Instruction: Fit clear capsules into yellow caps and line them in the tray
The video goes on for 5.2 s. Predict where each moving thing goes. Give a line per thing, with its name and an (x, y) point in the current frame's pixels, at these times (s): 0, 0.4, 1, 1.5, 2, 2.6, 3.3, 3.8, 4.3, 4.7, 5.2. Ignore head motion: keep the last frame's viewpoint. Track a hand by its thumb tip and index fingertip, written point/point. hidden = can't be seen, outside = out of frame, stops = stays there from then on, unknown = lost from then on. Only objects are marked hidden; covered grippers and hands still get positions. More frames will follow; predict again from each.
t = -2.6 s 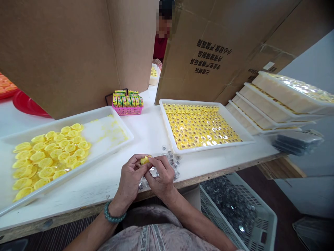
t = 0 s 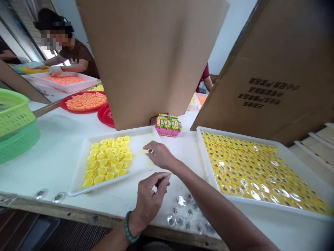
yellow plastic cap: hidden (131, 155) (136, 147) (137, 146) (146, 148) (165, 177) (160, 184) (151, 189) (157, 191) (158, 192) (168, 196)
left hand: (167, 180)/(171, 177) (121, 169)/(124, 168) (134, 148)/(136, 143) (136, 147)/(136, 145) (148, 148)/(145, 144) (167, 174)/(165, 171) (161, 181)/(161, 178) (153, 185)/(154, 183) (159, 187)/(158, 184) (159, 187)/(159, 184) (166, 191)/(170, 187)
right hand: (147, 153)/(142, 149) (132, 158)/(127, 154) (137, 151)/(135, 144) (141, 149)/(139, 145) (149, 152)/(147, 145) (177, 206)/(175, 200) (184, 193)/(181, 194) (170, 187)/(166, 179) (175, 209)/(174, 195) (178, 207)/(174, 204) (182, 200)/(182, 194)

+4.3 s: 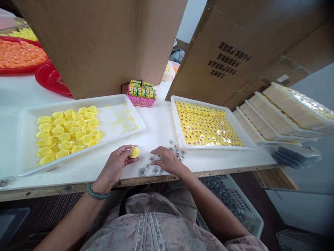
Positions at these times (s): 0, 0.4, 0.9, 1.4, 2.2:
yellow plastic cap: (134, 152) (135, 153) (144, 153) (148, 150) (152, 149)
left hand: (135, 148)/(136, 147) (136, 149)/(136, 147) (142, 149)/(146, 147) (146, 149)/(148, 146) (147, 150)/(150, 145)
right hand: (152, 163)/(151, 154) (155, 162)/(151, 160) (157, 152)/(157, 149) (157, 151)/(157, 149) (154, 149)/(154, 151)

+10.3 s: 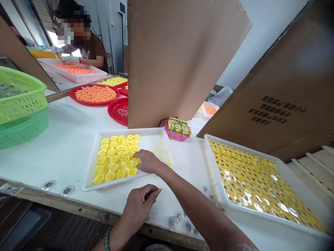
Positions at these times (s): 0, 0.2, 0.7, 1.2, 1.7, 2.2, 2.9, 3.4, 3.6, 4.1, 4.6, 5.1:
yellow plastic cap: (136, 161) (142, 160) (151, 150) (155, 148) (159, 151) (157, 152) (180, 182) (177, 196) (173, 195) (170, 195) (177, 203) (178, 193)
clear round capsule: hidden hidden hidden hidden hidden hidden hidden hidden hidden (188, 205) (183, 190) (180, 191)
left hand: (159, 190)/(161, 194) (153, 185)/(156, 186) (151, 146)/(153, 145) (157, 146)/(156, 143) (159, 150)/(159, 147) (157, 151)/(157, 148) (179, 184)/(176, 171) (180, 197)/(180, 189) (174, 193)/(175, 190) (171, 191)/(171, 188) (173, 191)/(177, 195) (181, 189)/(179, 188)
right hand: (137, 166)/(133, 158) (142, 163)/(139, 159) (151, 152)/(148, 147) (158, 152)/(155, 145) (164, 155)/(160, 147) (165, 157)/(164, 153) (186, 179)/(181, 178) (199, 216)/(192, 210) (192, 218)/(186, 213) (189, 203)/(189, 204) (186, 187)/(184, 188) (186, 193)/(180, 189)

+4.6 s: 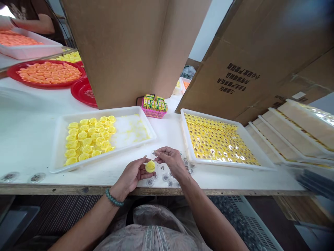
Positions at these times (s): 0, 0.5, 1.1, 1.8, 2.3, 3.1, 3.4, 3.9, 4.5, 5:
yellow plastic cap: (150, 166) (149, 157) (156, 159) (149, 161) (150, 165) (156, 166) (158, 165) (160, 163) (161, 159) (164, 159)
clear round capsule: hidden hidden hidden hidden (159, 173) (170, 165) (174, 165) (176, 163) (162, 159) (164, 159)
left hand: (147, 158)/(151, 160) (151, 153)/(151, 153) (159, 157)/(156, 155) (150, 158)/(148, 157) (151, 163)/(149, 162) (154, 161)/(157, 160) (156, 161)/(158, 160) (160, 160)/(159, 157) (159, 159)/(159, 155) (162, 160)/(163, 155)
right hand: (156, 151)/(156, 153) (157, 156)/(151, 154) (159, 166)/(159, 151) (163, 176)/(163, 171) (159, 176)/(158, 171) (170, 169)/(169, 159) (179, 167)/(179, 159) (180, 164)/(180, 157) (165, 160)/(165, 157) (166, 161)/(164, 159)

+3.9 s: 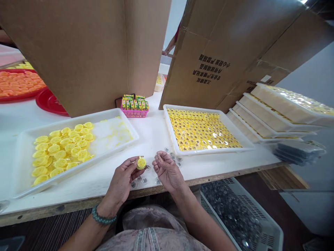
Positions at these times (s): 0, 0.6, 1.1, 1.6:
yellow plastic cap: (141, 163) (142, 159) (144, 159) (148, 158)
clear round capsule: (156, 160) (144, 159) (145, 159) hidden
left hand: (140, 160)/(141, 157) (141, 160)/(142, 155) (142, 160)/(145, 155) (152, 161)/(148, 151)
right hand: (159, 161)/(160, 154) (146, 160)/(147, 156) (146, 160)/(145, 159) (153, 160)/(151, 154)

